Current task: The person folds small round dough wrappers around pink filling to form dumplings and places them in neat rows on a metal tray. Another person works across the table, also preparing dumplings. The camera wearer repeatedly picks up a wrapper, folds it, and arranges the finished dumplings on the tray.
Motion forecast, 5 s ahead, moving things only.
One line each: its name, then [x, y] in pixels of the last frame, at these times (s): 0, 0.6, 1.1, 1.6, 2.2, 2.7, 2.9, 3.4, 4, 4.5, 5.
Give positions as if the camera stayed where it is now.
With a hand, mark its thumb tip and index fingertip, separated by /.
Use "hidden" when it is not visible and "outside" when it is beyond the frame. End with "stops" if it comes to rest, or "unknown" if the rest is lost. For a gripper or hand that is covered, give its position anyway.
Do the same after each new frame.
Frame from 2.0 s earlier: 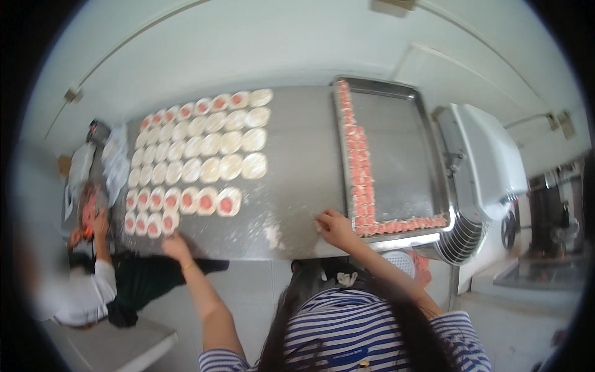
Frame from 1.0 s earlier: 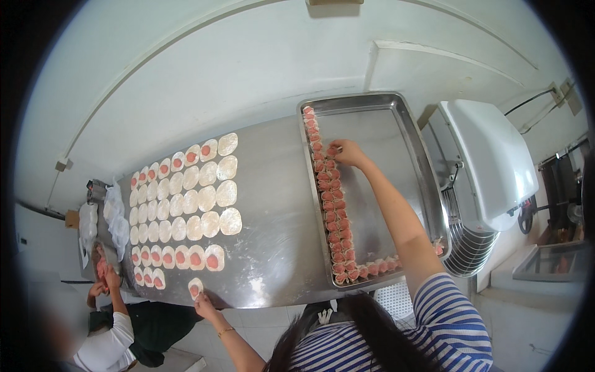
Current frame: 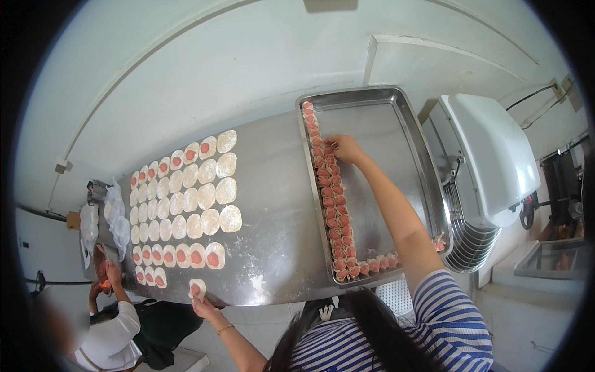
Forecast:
dumpling wrapper with pink filling: [197, 289] [196, 289] [196, 285] [257, 262] [278, 268] [276, 272] [278, 272] [289, 279] [296, 277] stops
left hand: [192, 295]/[193, 292] [190, 295]/[193, 292] [193, 291]/[193, 284] [251, 266]/[253, 259] [278, 268]/[276, 260] [277, 271]/[273, 269] [281, 272]/[276, 268] [294, 275]/[287, 269] [302, 274]/[294, 269] stops
right hand: [338, 151]/[326, 143] [338, 152]/[328, 142] [341, 148]/[341, 135] [278, 254]/[276, 251] [294, 265]/[290, 255] [292, 264]/[290, 256] [299, 265]/[294, 255] [301, 268]/[296, 262] [306, 268]/[299, 264] stops

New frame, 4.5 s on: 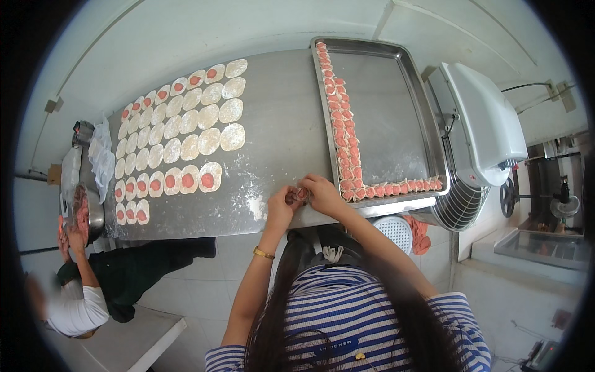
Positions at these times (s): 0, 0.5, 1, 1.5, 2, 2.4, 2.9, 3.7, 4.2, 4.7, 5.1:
dumpling wrapper with pink filling: [300, 193] [300, 194] [295, 192] [343, 91] [338, 75] stops
dumpling wrapper with pink filling: [142, 213] [142, 213] [142, 213] [142, 213] [142, 213] [142, 213] [142, 213] [149, 205] [147, 215] [223, 190] [277, 195]
left hand: [301, 200]/[296, 192] [301, 199]/[296, 192] [296, 198]/[292, 191] [267, 212]/[262, 203] [262, 224]/[259, 217] [266, 219]/[263, 213] [257, 228]/[254, 224] [160, 219]/[153, 224] [147, 219]/[148, 219] [220, 204]/[216, 200] [265, 203]/[265, 192]
right hand: [310, 192]/[302, 187] [310, 193]/[301, 187] [307, 193]/[298, 187] [339, 102]/[339, 93] [339, 84]/[332, 76] [339, 84]/[331, 77] [343, 83]/[334, 75] [409, 112]/[407, 104] [382, 140]/[381, 128] [252, 182]/[248, 181] [293, 193]/[288, 187]

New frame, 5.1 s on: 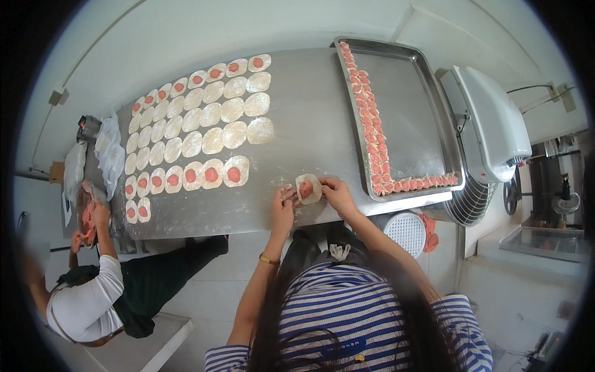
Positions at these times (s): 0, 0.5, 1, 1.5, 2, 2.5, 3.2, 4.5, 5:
dumpling wrapper with pink filling: [308, 189] [309, 191] [317, 185] [327, 192] [329, 191] [331, 194] [334, 193] [330, 181] [368, 85]
left hand: [292, 199]/[291, 187] [302, 196]/[299, 188] [307, 197]/[303, 193] [319, 201]/[315, 197] [325, 200]/[321, 192] [328, 202]/[322, 193] [331, 199]/[324, 193] [327, 189]/[324, 182] [305, 190]/[300, 182]
right hand: [320, 189]/[315, 182] [316, 193]/[314, 186] [325, 190]/[321, 182] [333, 196]/[327, 183] [339, 193]/[330, 186] [341, 195]/[332, 187] [342, 193]/[335, 188] [338, 186]/[330, 177] [367, 89]/[366, 80]

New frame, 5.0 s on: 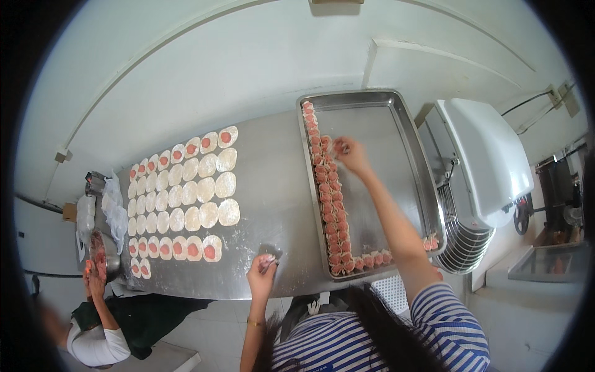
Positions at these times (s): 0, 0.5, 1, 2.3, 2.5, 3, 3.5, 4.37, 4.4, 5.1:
dumpling wrapper with pink filling: [335, 150] [324, 132] [324, 130] hidden hidden [324, 131] stops
dumpling wrapper with pink filling: [145, 269] [145, 269] [145, 269] [149, 269] [175, 264] [261, 270] [260, 275] [272, 282] [272, 282] [276, 281]
left hand: [274, 266]/[269, 258] [269, 294]/[266, 288] [271, 292]/[268, 286] [152, 273]/[150, 268] [176, 271]/[177, 258] [251, 270]/[255, 263] [259, 274]/[258, 268] [272, 282]/[269, 277] [273, 282]/[270, 277] [282, 283]/[277, 274]
right hand: [333, 156]/[331, 145] [327, 136]/[321, 129] [328, 135]/[320, 127] [297, 240]/[286, 231] [242, 260]/[239, 253] [279, 267]/[277, 263] [275, 272]/[272, 264] [286, 283]/[279, 271] [287, 282]/[280, 271] [293, 278]/[284, 268]

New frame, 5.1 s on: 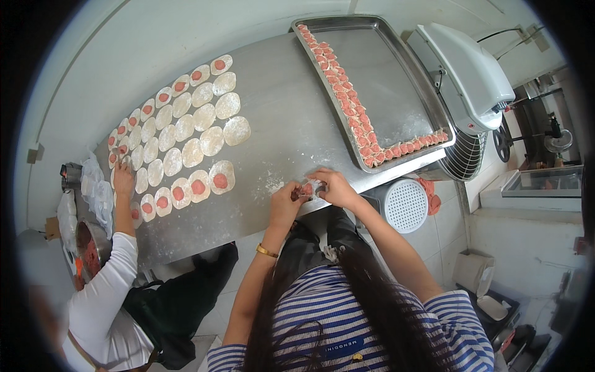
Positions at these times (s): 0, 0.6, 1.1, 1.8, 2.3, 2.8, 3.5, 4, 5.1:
dumpling wrapper with pink filling: [307, 190] [308, 190] [306, 188] [310, 188] [313, 189] [321, 166] [338, 40] [318, 43] [315, 46]
dumpling wrapper with pink filling: [130, 245] [130, 245] [130, 245] [130, 245] [130, 245] [136, 243] [178, 243] [215, 224] [247, 196]
left hand: [309, 197]/[301, 189] [308, 199]/[301, 189] [305, 195]/[299, 187] [306, 196]/[302, 185] [219, 201]/[218, 199] [142, 251]/[146, 258] [176, 258]/[173, 246] [210, 242]/[208, 229] [236, 216]/[237, 205]
right hand: [319, 189]/[309, 179] [319, 189]/[308, 179] [318, 191]/[308, 179] [321, 191]/[312, 179] [320, 192]/[309, 182] [329, 174]/[320, 158] [340, 48]/[336, 39] [318, 50]/[313, 46] [321, 51]/[314, 43]

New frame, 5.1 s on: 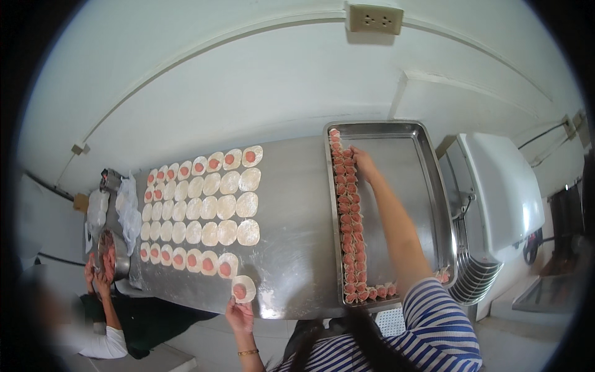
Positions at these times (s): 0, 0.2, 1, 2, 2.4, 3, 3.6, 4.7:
dumpling wrapper with pink filling: [243, 289] [248, 290] [268, 268] [282, 286] [285, 288] [298, 292] [303, 292] [303, 289]
left hand: [231, 298]/[236, 289] [237, 299]/[240, 291] [263, 269]/[267, 257] [287, 282]/[284, 280] [289, 287]/[286, 280] [305, 290]/[300, 279] [312, 290]/[305, 283] [309, 286]/[305, 277]
right hand: [354, 159]/[351, 146] [357, 150]/[353, 145] [295, 243]/[289, 242] [297, 281]/[296, 272] [305, 282]/[303, 272] [313, 286]/[308, 276] [321, 285]/[312, 277] [322, 287]/[313, 276]

